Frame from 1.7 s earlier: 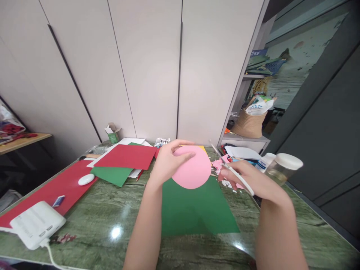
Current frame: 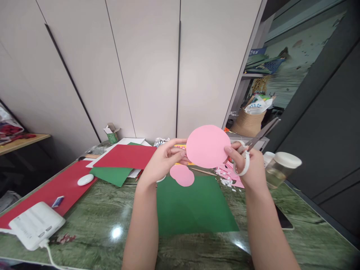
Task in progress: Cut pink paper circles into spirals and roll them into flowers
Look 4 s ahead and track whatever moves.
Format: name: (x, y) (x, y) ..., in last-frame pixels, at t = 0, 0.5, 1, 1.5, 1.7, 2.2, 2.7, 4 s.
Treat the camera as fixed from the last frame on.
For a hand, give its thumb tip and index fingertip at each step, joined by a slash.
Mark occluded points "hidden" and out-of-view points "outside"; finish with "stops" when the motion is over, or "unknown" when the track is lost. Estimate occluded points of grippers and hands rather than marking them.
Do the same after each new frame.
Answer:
large pink paper circle: (209, 146) (207, 146) (217, 140) (209, 142) (198, 139) (208, 144) (193, 164) (193, 158)
white-handled scissors: (249, 147) (245, 148) (260, 145) (242, 149) (253, 144) (242, 155) (224, 163) (235, 153)
left hand: (187, 151)/(191, 142) (188, 148)/(189, 143) (188, 144)/(187, 141) (191, 143)/(189, 142) (186, 146)/(188, 145) (208, 163)/(212, 162) (196, 154)/(190, 136) (192, 152)/(185, 131)
right hand: (224, 148)/(227, 155) (223, 148)/(224, 155) (234, 143)/(236, 153) (221, 151)/(223, 156) (228, 146)/(225, 151) (214, 155)/(217, 164) (210, 172)/(217, 176) (214, 158)/(219, 165)

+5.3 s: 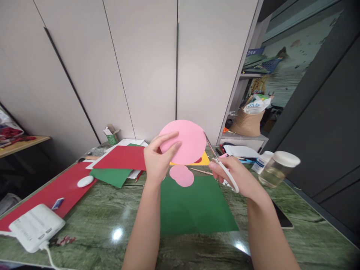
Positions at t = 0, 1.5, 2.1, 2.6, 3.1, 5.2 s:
white-handled scissors: (217, 158) (216, 157) (216, 157) (217, 157) (217, 157) (240, 170)
right hand: (207, 166)/(217, 179) (207, 165)/(217, 179) (207, 166)/(217, 180) (208, 164)/(217, 180) (208, 165)/(217, 180) (233, 168)/(241, 168)

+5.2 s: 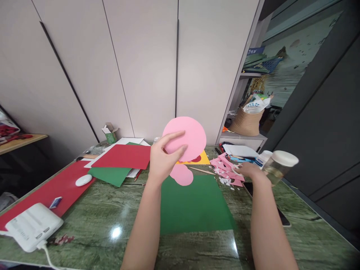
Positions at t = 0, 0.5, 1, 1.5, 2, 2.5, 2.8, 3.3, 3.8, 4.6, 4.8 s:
large pink paper circle: (184, 139) (197, 159) (198, 150) (191, 143) (188, 142) (189, 143) (189, 143) (189, 143) (189, 144) (186, 141) (186, 141)
white-handled scissors: (238, 170) (225, 144) (229, 143) (223, 151) (224, 155) (224, 155) (223, 154) (223, 155) (223, 155) (234, 160) (233, 158)
left hand: (185, 147)/(183, 133) (193, 165)/(202, 155) (190, 150)/(193, 144) (186, 148)/(185, 134) (184, 148)/(184, 133) (185, 148)/(185, 134) (185, 148)/(185, 134) (185, 148)/(185, 134) (185, 149)/(185, 134) (182, 147)/(184, 137) (183, 147)/(183, 136)
right hand: (232, 167)/(240, 167) (219, 149)/(216, 153) (214, 149)/(216, 152) (217, 159)/(221, 167) (218, 163)/(223, 170) (219, 163)/(222, 171) (218, 163)/(223, 171) (217, 164)/(223, 172) (216, 165)/(227, 172) (229, 160)/(238, 167) unknown

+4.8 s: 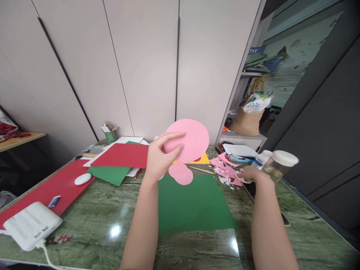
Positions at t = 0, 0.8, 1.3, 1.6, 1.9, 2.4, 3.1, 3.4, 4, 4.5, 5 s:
large pink paper circle: (186, 140) (201, 163) (202, 163) (200, 154) (200, 155) (184, 130) (172, 128) (175, 129) (180, 132) (172, 133) (175, 133)
white-handled scissors: (234, 157) (233, 143) (237, 142) (243, 143) (241, 143) (213, 152) (202, 158) (205, 157) (212, 155) (208, 158) (207, 157)
left hand: (183, 146)/(184, 135) (194, 165)/(206, 155) (193, 165)/(205, 154) (193, 156)/(189, 129) (195, 160)/(195, 136) (186, 137)/(175, 127) (176, 135)/(162, 129) (181, 137)/(167, 129) (187, 139)/(173, 130) (181, 137)/(168, 131) (182, 138)/(169, 130)

